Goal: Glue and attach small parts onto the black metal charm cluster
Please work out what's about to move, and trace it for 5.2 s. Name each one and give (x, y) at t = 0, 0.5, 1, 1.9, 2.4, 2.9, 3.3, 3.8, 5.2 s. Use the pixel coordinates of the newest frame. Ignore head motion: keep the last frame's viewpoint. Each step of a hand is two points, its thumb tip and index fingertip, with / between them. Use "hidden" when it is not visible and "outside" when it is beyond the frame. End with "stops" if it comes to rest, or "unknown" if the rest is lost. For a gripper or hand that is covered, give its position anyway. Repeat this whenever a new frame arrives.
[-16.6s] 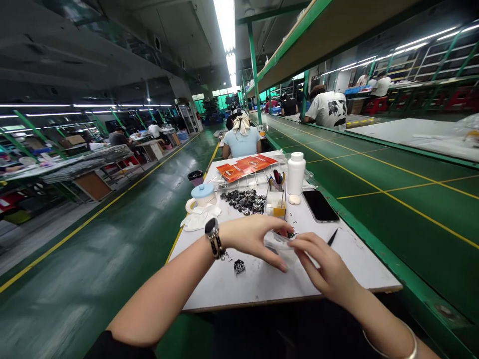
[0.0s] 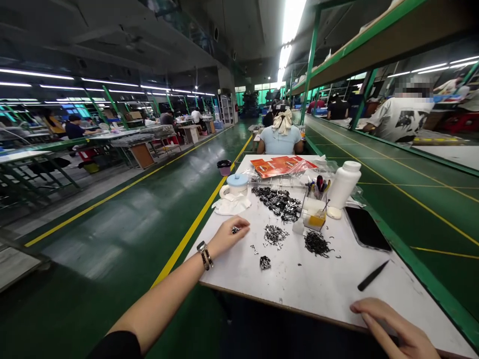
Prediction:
black metal charm cluster: (265, 262) (269, 266) (290, 292) (285, 293) (290, 279) (293, 271) (300, 259) (290, 244) (289, 250)
left hand: (251, 232)/(252, 228) (267, 275)/(273, 266) (291, 303)/(302, 298) (283, 300)/(295, 294) (288, 287)/(300, 281) (292, 277)/(302, 268) (300, 265)/(302, 253) (287, 245)/(292, 241) (285, 252)/(290, 247)
right hand: (364, 315)/(352, 306) (304, 262)/(293, 257) (245, 234)/(245, 232) (260, 221)/(256, 218) (278, 232)/(279, 227) (301, 238)/(303, 229) (323, 239)/(326, 237) (299, 235)/(299, 233) (296, 248)/(291, 245)

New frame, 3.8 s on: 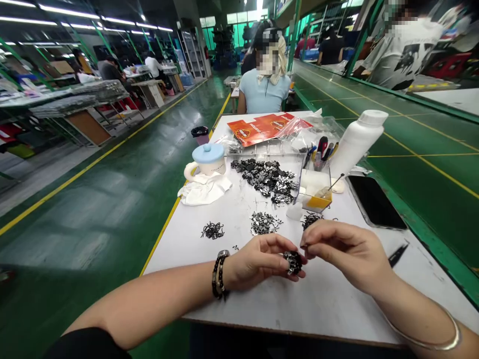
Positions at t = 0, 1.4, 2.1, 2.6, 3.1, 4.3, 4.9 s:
black metal charm cluster: (293, 262) (291, 270) (292, 269) (291, 271) (291, 273) (285, 264) (278, 246)
single tiny black curved part: (304, 246) hidden hidden hidden hidden (344, 238) (287, 251)
left hand: (290, 270)/(294, 252) (286, 279)/(291, 262) (286, 287)/(291, 261) (286, 291)/(293, 261) (285, 290)/(291, 264) (280, 263)/(288, 253) (277, 246)/(282, 236)
right hand: (310, 252)/(312, 251) (302, 267)/(295, 267) (294, 269)/(299, 266) (295, 275)/(301, 269) (293, 274)/(299, 270) (352, 244)/(347, 242) (290, 251)/(292, 254)

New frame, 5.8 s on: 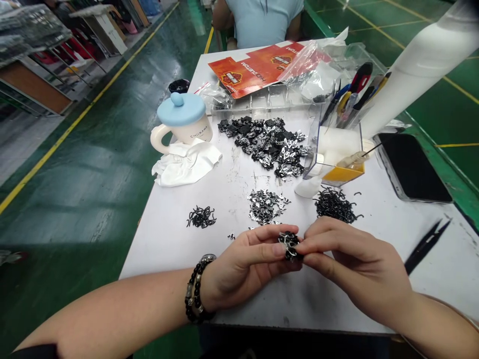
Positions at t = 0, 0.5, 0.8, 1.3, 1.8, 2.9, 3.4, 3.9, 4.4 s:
left hand: (287, 251)/(297, 229) (290, 250)/(298, 230) (288, 249)/(296, 229) (293, 253)/(300, 233) (297, 254)/(300, 235) (291, 247)/(295, 229) (291, 248)/(294, 230) (289, 247)/(295, 231) (289, 252)/(301, 231)
right hand: (305, 254)/(299, 254) (302, 249)/(303, 254) (304, 250)/(305, 249) (305, 253)/(307, 261) (310, 258)/(310, 264) (305, 250)/(303, 259) (308, 251)/(306, 260) (313, 253)/(303, 253) (302, 263)/(293, 232)

